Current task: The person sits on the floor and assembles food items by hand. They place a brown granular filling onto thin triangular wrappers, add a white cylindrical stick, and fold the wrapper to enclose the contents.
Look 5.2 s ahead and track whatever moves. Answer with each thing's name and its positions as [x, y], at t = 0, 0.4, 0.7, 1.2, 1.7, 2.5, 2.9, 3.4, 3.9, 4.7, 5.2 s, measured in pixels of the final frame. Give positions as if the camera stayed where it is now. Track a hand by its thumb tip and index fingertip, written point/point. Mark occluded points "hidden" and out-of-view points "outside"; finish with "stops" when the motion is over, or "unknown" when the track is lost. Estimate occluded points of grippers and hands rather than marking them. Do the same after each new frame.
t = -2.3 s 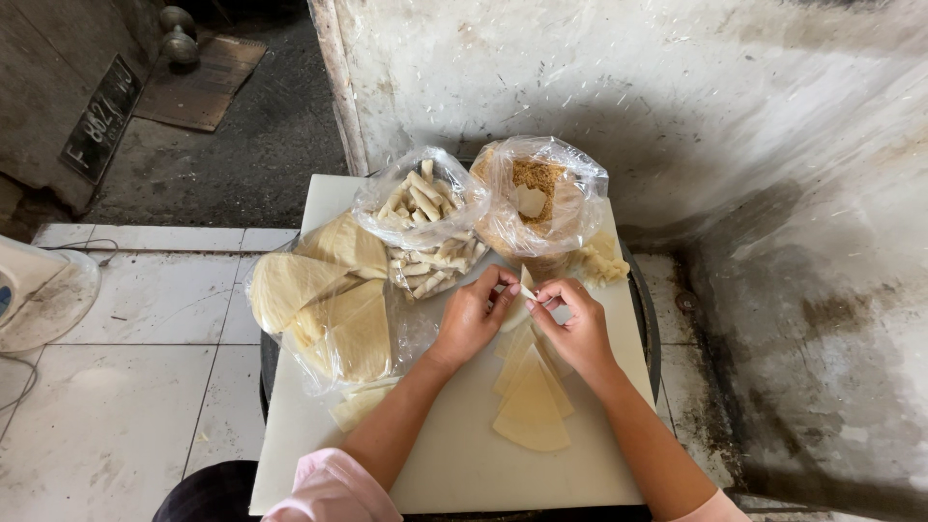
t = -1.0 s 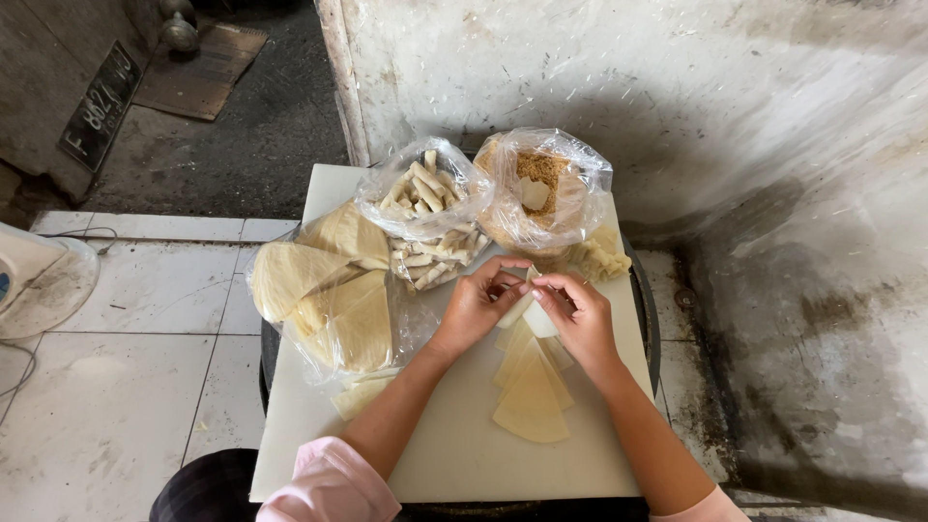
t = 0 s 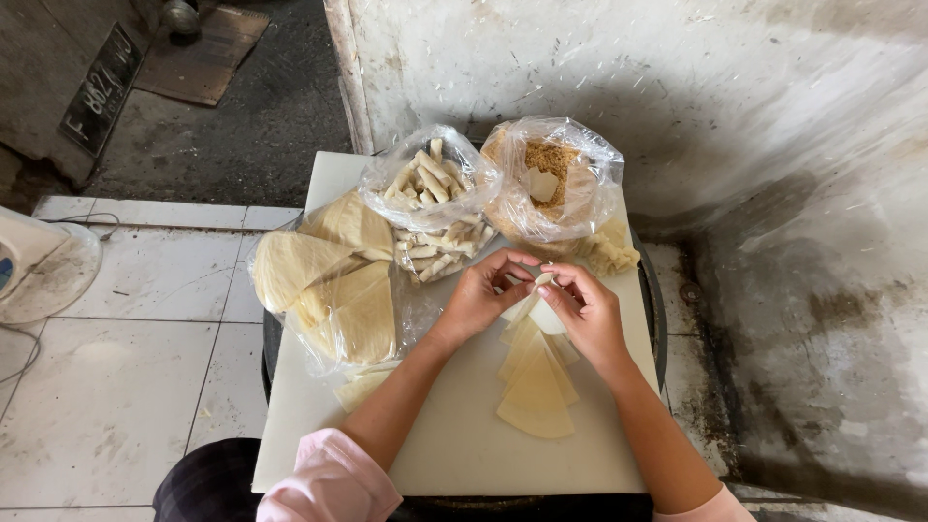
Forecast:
thin triangular wrapper: [519, 307] [518, 308] [518, 307] [517, 309] [522, 316] [523, 312] [528, 318] [527, 315] [525, 309] [534, 312] [531, 290]
thin triangular wrapper: [548, 310] [548, 312] [550, 311] [550, 304] [550, 313] [550, 309] [553, 308] [561, 309] [560, 292] [557, 301] [551, 292]
thin triangular wrapper: hidden hidden hidden hidden hidden hidden hidden [544, 276] [530, 262] [543, 282] [540, 286]
left hand: [531, 288]/[534, 263] [531, 286]/[535, 268] [527, 283]/[524, 277] [501, 265]/[508, 262] [532, 284]/[533, 276] [524, 281]/[529, 272] [542, 292]/[528, 272] [538, 295]/[521, 274] [526, 271]/[519, 265] [517, 307]/[540, 285] [521, 333]/[548, 309]
right hand: [541, 291]/[546, 270] [541, 291]/[541, 281] [542, 289]/[542, 279] [547, 285]/[548, 277] [537, 296]/[544, 273] [544, 290]/[547, 283] [550, 287]/[553, 281] [558, 283]/[560, 277] [567, 276]/[566, 261] [560, 285]/[556, 275] [564, 298]/[542, 274]

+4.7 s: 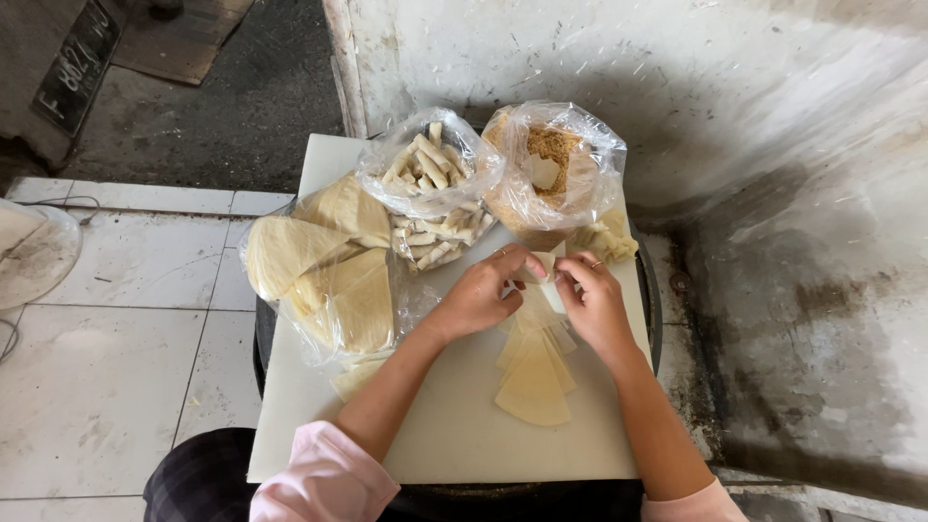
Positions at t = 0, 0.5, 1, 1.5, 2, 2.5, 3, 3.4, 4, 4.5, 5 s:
thin triangular wrapper: [531, 302] [528, 280] [525, 261] [525, 268] [516, 292] [424, 354] [502, 403] [482, 360] [490, 367] [459, 374] [451, 379]
thin triangular wrapper: [554, 290] [548, 282] [570, 257] [562, 271] [571, 332] [533, 409] [538, 381] hidden hidden hidden hidden
thin triangular wrapper: [541, 271] [537, 275] [534, 279] [533, 286] [505, 310] [450, 397] [511, 416] [539, 442] hidden hidden hidden
thin triangular wrapper: hidden hidden hidden hidden hidden hidden hidden hidden [510, 416] [530, 440] [536, 423]
left hand: [514, 297]/[538, 274] [517, 322]/[544, 299] [514, 289]/[519, 266] [514, 295]/[521, 278] [507, 327]/[517, 312] [431, 394]/[429, 379] [506, 439]/[516, 437] [509, 429]/[492, 372] [521, 432]/[508, 379] [461, 393]/[461, 378] [449, 390]/[427, 350]
right hand: [557, 275]/[553, 264] [561, 287]/[540, 263] [562, 280]/[564, 251] [557, 294]/[559, 269] [579, 349]/[593, 321] [547, 414]/[569, 371] [543, 429]/[516, 407] [537, 438]/[536, 397] [552, 420]/[541, 388] [538, 425]/[535, 408] [543, 411]/[557, 380]

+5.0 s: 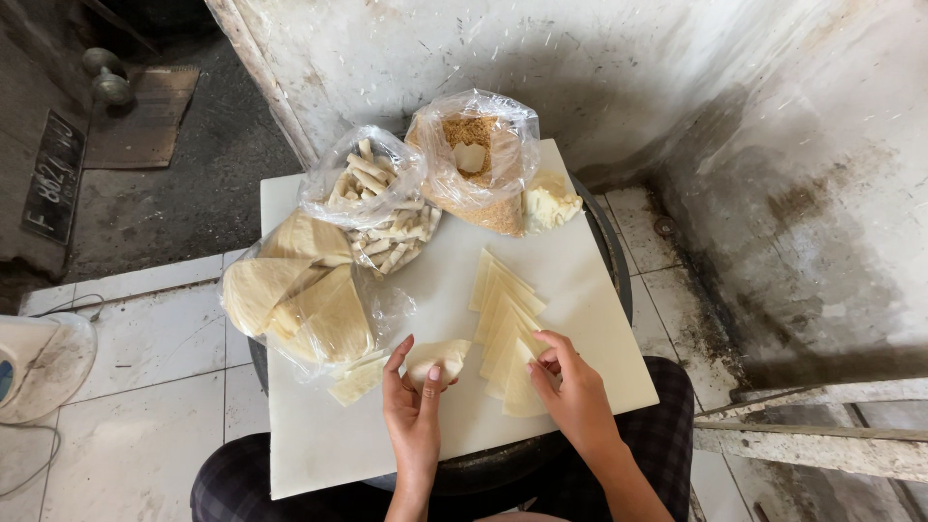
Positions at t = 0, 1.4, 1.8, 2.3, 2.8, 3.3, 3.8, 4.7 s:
thin triangular wrapper: [438, 360] [523, 396] [525, 394] [538, 394] stops
left hand: [436, 369]/[410, 339] [508, 399]/[503, 370] [527, 412]/[522, 383] [526, 408]/[523, 383] stops
right hand: [531, 367]/[537, 335] [553, 400]/[557, 393] [547, 398]/[556, 383] [571, 246]/[572, 214] [568, 227]/[559, 193] [565, 221]/[547, 184] [553, 207]/[538, 182] [558, 262]/[559, 228]

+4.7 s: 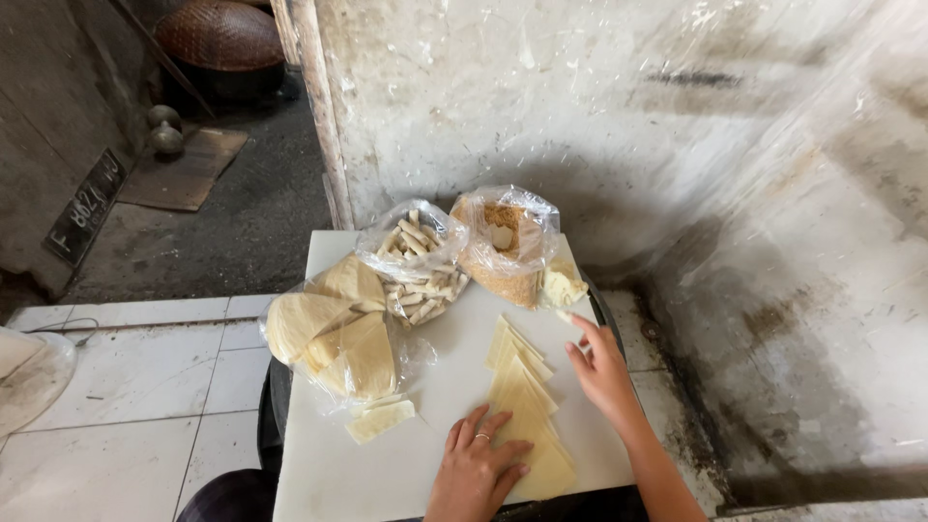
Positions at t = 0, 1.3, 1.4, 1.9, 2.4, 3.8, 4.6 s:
left hand: [526, 470]/[526, 449] [539, 461]/[500, 404] [539, 460]/[500, 403] [540, 460]/[501, 404] [541, 460]/[502, 403] [541, 461]/[502, 403] [524, 454]/[500, 404]
right hand: [565, 346]/[569, 316] [599, 458]/[570, 429] [590, 459]/[559, 424] [593, 445]/[543, 412] [588, 436]/[531, 433] [582, 389]/[540, 359] [589, 469]/[547, 451]

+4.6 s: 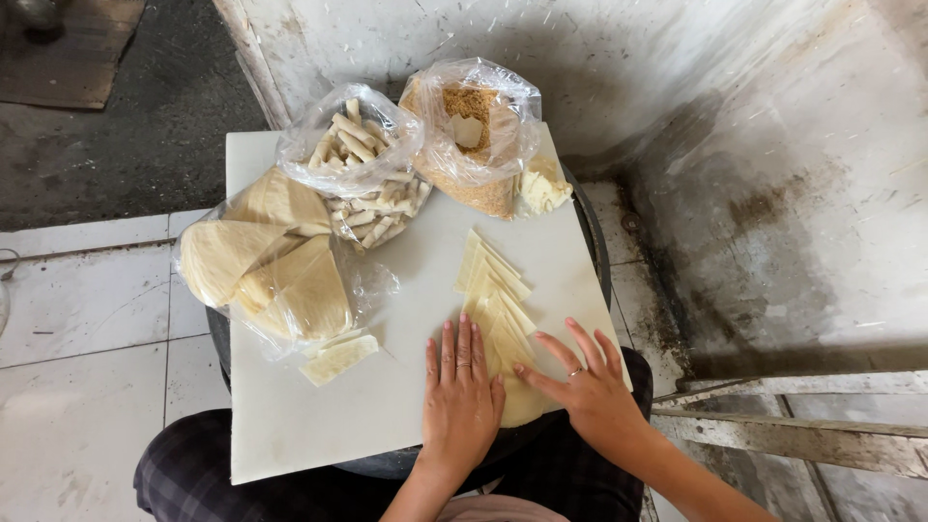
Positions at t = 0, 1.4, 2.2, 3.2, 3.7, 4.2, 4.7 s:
left hand: [498, 376]/[470, 326] [504, 377]/[475, 327] [509, 376]/[476, 328] [508, 377]/[478, 327] [508, 375]/[477, 325] [510, 375]/[477, 325] [520, 374]/[481, 324]
right hand: [569, 385]/[523, 371] [564, 287]/[496, 265] [580, 239]/[555, 195] [554, 313]/[502, 286] [564, 278]/[500, 272] [562, 253]/[487, 251] [552, 250]/[488, 235]

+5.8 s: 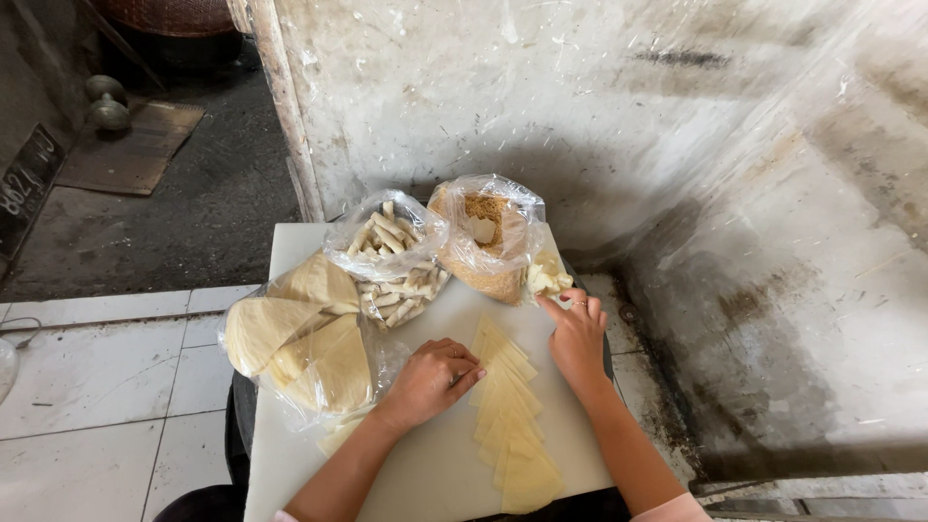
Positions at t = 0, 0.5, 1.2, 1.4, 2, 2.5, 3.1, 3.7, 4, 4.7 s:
right hand: [565, 327]/[539, 298] [539, 339]/[507, 325] [521, 361]/[502, 349] [538, 355]/[512, 344] [541, 344]/[499, 326] [536, 354]/[487, 345] [531, 350]/[483, 329] [529, 340]/[480, 325] [531, 330]/[490, 308] [517, 356]/[486, 323]

